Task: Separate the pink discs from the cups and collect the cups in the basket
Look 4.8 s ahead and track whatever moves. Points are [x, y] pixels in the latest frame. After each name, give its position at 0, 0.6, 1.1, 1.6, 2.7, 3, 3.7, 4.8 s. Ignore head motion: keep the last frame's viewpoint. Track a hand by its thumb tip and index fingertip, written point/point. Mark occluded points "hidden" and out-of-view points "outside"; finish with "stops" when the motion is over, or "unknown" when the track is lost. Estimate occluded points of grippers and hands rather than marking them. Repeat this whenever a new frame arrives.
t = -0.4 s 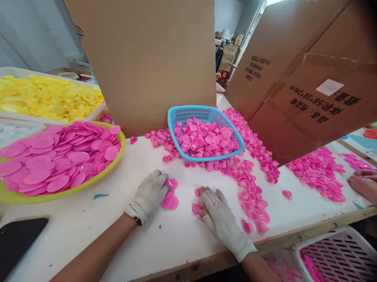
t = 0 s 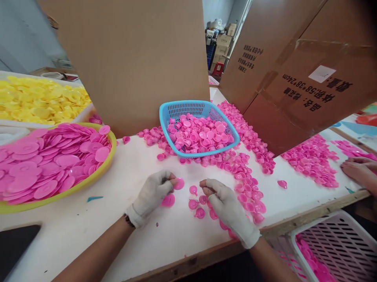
pink plastic disc: [178, 184] [193, 187] [195, 190] [195, 192] hidden hidden hidden hidden
left hand: [176, 181]/[175, 184] [196, 189]/[192, 188] [194, 194]/[192, 187] [192, 191]/[192, 186] [193, 211]/[191, 204] [201, 211]/[195, 208] [197, 210]/[197, 208] [197, 209]/[198, 208]
right hand: [208, 191]/[200, 185] [195, 189]/[193, 188] [194, 187]/[194, 187] [192, 191]/[194, 190] [197, 206]/[197, 206] [198, 208]/[194, 205] [202, 206]/[201, 208] [208, 210]/[200, 209]

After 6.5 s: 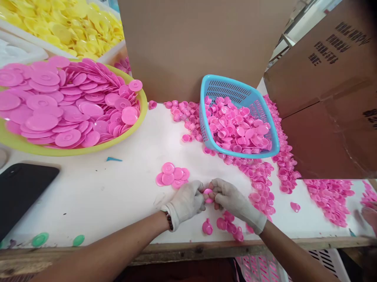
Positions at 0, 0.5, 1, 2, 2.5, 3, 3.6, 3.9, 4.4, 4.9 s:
pink plastic disc: hidden hidden hidden [187, 174] [186, 172] [211, 201] [208, 200] [209, 199] [214, 197] hidden
small pink plastic cup: [207, 227] [207, 227] [207, 227] [208, 211] [208, 204] hidden hidden hidden hidden hidden
left hand: [207, 197]/[206, 196] [208, 199]/[206, 196] [207, 198]/[208, 196] [200, 206]/[205, 199] [204, 205]/[208, 199] [205, 199]/[207, 201] [206, 202]/[208, 199] [203, 203]/[206, 201] [212, 216]/[210, 212] [212, 241]/[220, 229]
right hand: [210, 196]/[210, 193] [207, 197]/[208, 194] [205, 194]/[208, 193] [193, 175]/[187, 174] [192, 174]/[184, 175] [213, 203]/[208, 199] [206, 195]/[207, 199] [209, 205]/[208, 199] [218, 204]/[214, 197] [193, 188]/[185, 191]

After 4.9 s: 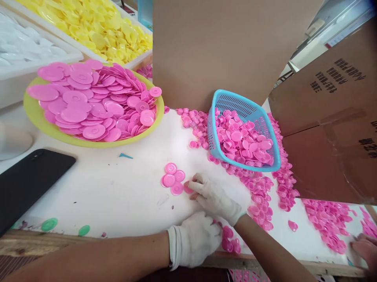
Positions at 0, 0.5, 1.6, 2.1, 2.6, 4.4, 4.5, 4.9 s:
pink plastic disc: [188, 187] [217, 199] [210, 203] [220, 194] hidden hidden hidden hidden
pink plastic disc: [180, 175] [180, 175] [180, 175] [180, 175] [180, 176] [211, 193] [211, 193] [228, 187]
left hand: [211, 248]/[219, 237] [208, 197]/[209, 194] [214, 201]/[211, 199] [217, 207]/[211, 200] [218, 246]/[221, 230] [214, 194]/[217, 195] [214, 195]/[217, 195] [217, 210]/[216, 207]
right hand: [197, 193]/[189, 194] [219, 194]/[218, 198] [209, 192]/[210, 196] [225, 197]/[224, 190] [185, 178]/[178, 172] [213, 187]/[213, 192] [213, 187]/[213, 192] [234, 187]/[233, 185]

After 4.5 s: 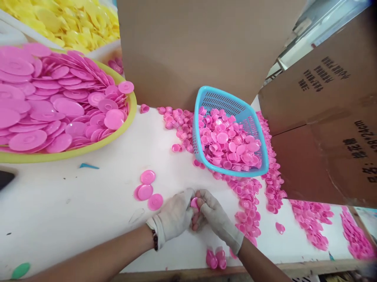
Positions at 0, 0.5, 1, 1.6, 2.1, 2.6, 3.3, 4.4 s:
pink plastic disc: [195, 203] [213, 196] hidden hidden hidden hidden hidden hidden
pink plastic disc: [156, 202] [156, 202] [156, 203] [202, 209] [199, 213] [198, 215] [272, 150] hidden
pink plastic disc: [145, 192] [145, 192] [145, 192] [145, 192] [145, 192] [145, 192] [145, 192] [223, 231]
left hand: [197, 206]/[200, 207] [199, 225]/[199, 221] [206, 281]/[211, 246] [195, 210]/[197, 207] [197, 218]/[197, 211] [194, 217]/[196, 212] [207, 251]/[205, 247] [210, 257]/[209, 256]
right hand: [196, 197]/[196, 202] [218, 199]/[217, 195] [161, 209]/[155, 211] [204, 210]/[198, 207] [199, 210]/[194, 211] [197, 213]/[193, 216] [256, 194]/[261, 170] [225, 232]/[225, 226]

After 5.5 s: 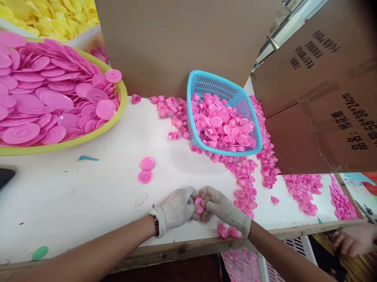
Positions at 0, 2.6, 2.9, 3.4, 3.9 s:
small pink plastic cup: hidden hidden [202, 208] [203, 185] [204, 188]
pink plastic disc: hidden hidden [204, 172] [213, 186] [205, 181]
left hand: [199, 209]/[198, 205] [202, 227]/[208, 223] [196, 208]/[199, 206] [203, 183]/[200, 185] [208, 182]/[203, 180]
right hand: [198, 202]/[202, 200] [203, 182]/[194, 170] [205, 177]/[200, 178] [215, 186]/[214, 188] [207, 182]/[205, 183]

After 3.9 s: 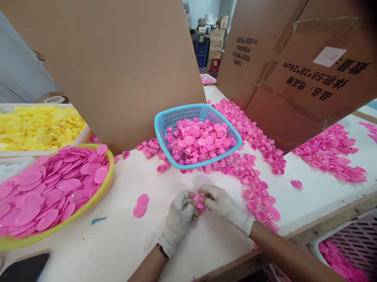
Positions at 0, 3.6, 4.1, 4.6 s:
large plain cardboard sheet: [115, 67] hidden hidden outside

